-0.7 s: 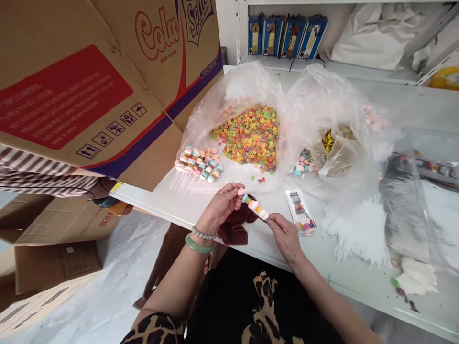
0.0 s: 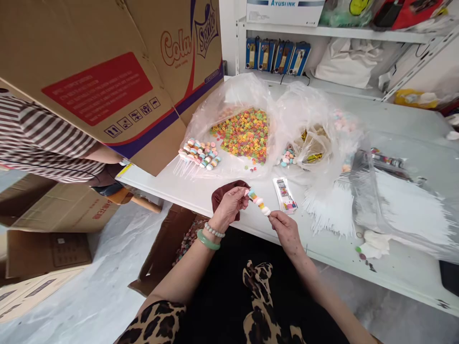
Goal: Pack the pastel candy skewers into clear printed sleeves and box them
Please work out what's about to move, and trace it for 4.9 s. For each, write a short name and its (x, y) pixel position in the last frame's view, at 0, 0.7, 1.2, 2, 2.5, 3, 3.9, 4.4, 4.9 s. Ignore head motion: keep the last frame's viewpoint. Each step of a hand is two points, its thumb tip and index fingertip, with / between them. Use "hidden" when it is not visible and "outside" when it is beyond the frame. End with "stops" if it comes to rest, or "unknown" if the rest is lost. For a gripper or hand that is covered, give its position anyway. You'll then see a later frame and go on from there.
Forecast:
pastel candy skewer: (259, 202) (256, 204) (254, 206) (253, 208) (257, 210) (253, 211) (285, 193) (300, 190) (295, 193)
left hand: (247, 189)/(248, 192) (245, 191)/(246, 193) (248, 192)/(250, 194) (252, 199)/(253, 203) (224, 197)/(224, 194) (223, 199)/(223, 200) (234, 199)/(239, 191) (279, 200)/(280, 200) (289, 197)/(284, 199)
right hand: (270, 217)/(268, 221) (268, 219)/(267, 223) (266, 220)/(264, 224) (259, 220)/(259, 224) (267, 223)/(266, 226) (262, 223)/(262, 227) (290, 201)/(291, 204) (300, 199)/(298, 206) (290, 205)/(289, 203)

